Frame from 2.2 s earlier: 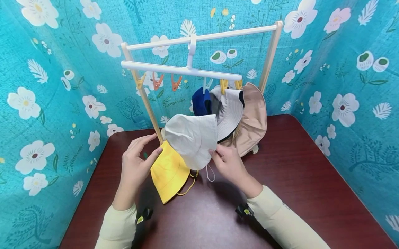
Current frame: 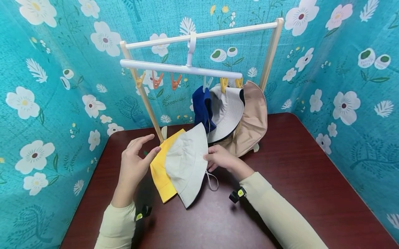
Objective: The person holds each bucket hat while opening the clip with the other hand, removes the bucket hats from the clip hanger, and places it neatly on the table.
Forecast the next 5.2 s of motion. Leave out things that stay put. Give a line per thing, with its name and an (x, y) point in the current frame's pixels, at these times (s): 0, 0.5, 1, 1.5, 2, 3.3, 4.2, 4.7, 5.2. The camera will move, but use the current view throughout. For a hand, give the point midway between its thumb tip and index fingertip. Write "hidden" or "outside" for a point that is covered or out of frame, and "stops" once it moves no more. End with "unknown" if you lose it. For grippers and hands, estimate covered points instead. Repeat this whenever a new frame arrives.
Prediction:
left hand: (160, 142) (161, 143) (162, 143) (163, 144) (165, 144) (177, 138) (187, 115) (190, 108) (197, 98)
right hand: (206, 159) (208, 159) (209, 156) (211, 156) (213, 155) (215, 142) (218, 137) (217, 135) (216, 132)

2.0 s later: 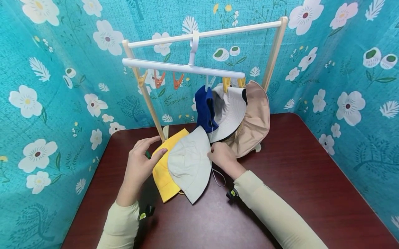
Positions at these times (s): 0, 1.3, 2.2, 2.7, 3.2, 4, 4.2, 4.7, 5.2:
left hand: (167, 144) (179, 138) (189, 115) (192, 107) (199, 98) (205, 85) (206, 82) (212, 79) (217, 84)
right hand: (215, 155) (217, 142) (220, 137) (219, 135) (218, 132) (218, 130) (218, 129) (217, 128) (216, 125)

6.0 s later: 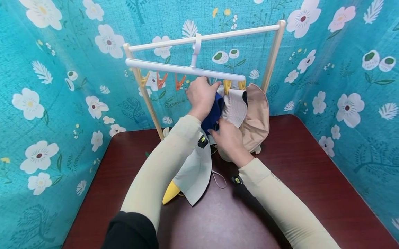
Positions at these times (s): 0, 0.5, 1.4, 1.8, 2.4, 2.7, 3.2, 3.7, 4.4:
navy blue bucket hat: (213, 115) (216, 114) (213, 115) (214, 115) (217, 115) (218, 116) (221, 117) (228, 114) (241, 110)
right hand: (216, 127) (220, 126) (224, 127) (228, 128) (232, 131) (235, 133) (239, 135) (244, 132) (261, 133)

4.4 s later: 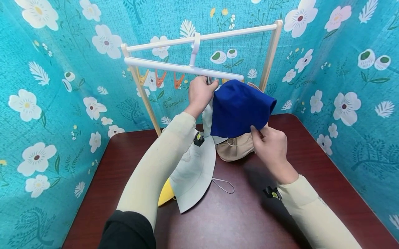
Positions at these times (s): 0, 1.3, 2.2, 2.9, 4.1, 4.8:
navy blue bucket hat: (240, 109) (246, 121) (243, 129) (236, 139) (217, 159) (219, 164)
left hand: (217, 85) (220, 83) (207, 89) (198, 109) (191, 123) (191, 125)
right hand: (259, 133) (268, 142) (268, 147) (260, 151) (240, 166) (239, 164)

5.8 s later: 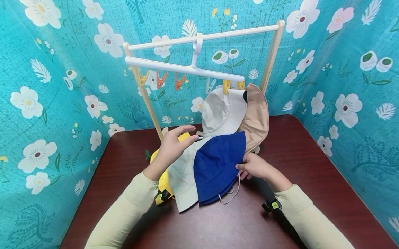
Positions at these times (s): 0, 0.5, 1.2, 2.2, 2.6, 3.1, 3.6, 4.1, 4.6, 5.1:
navy blue bucket hat: (218, 167) (217, 169) (209, 174) (206, 174) stops
left hand: (200, 132) (202, 134) (198, 134) (201, 135) (208, 130) (221, 119) (225, 109) (231, 98) (231, 90) (235, 86)
right hand: (240, 169) (239, 173) (232, 176) (234, 173) (237, 163) (242, 148) (255, 134) (256, 131) (251, 130) (251, 120)

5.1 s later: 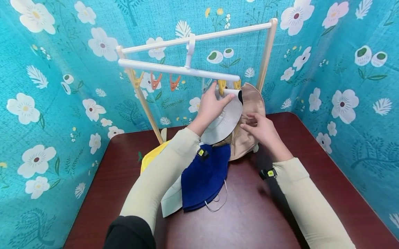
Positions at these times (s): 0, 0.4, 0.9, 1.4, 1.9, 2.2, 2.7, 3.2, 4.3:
light grey bucket hat with black lining: (224, 118) (224, 118) (221, 121) (218, 122) (222, 121) (220, 123) (218, 125) (222, 125) (224, 125)
right hand: (248, 119) (242, 118) (241, 121) (240, 124) (243, 120) (242, 124) (236, 125) (233, 126) (238, 124)

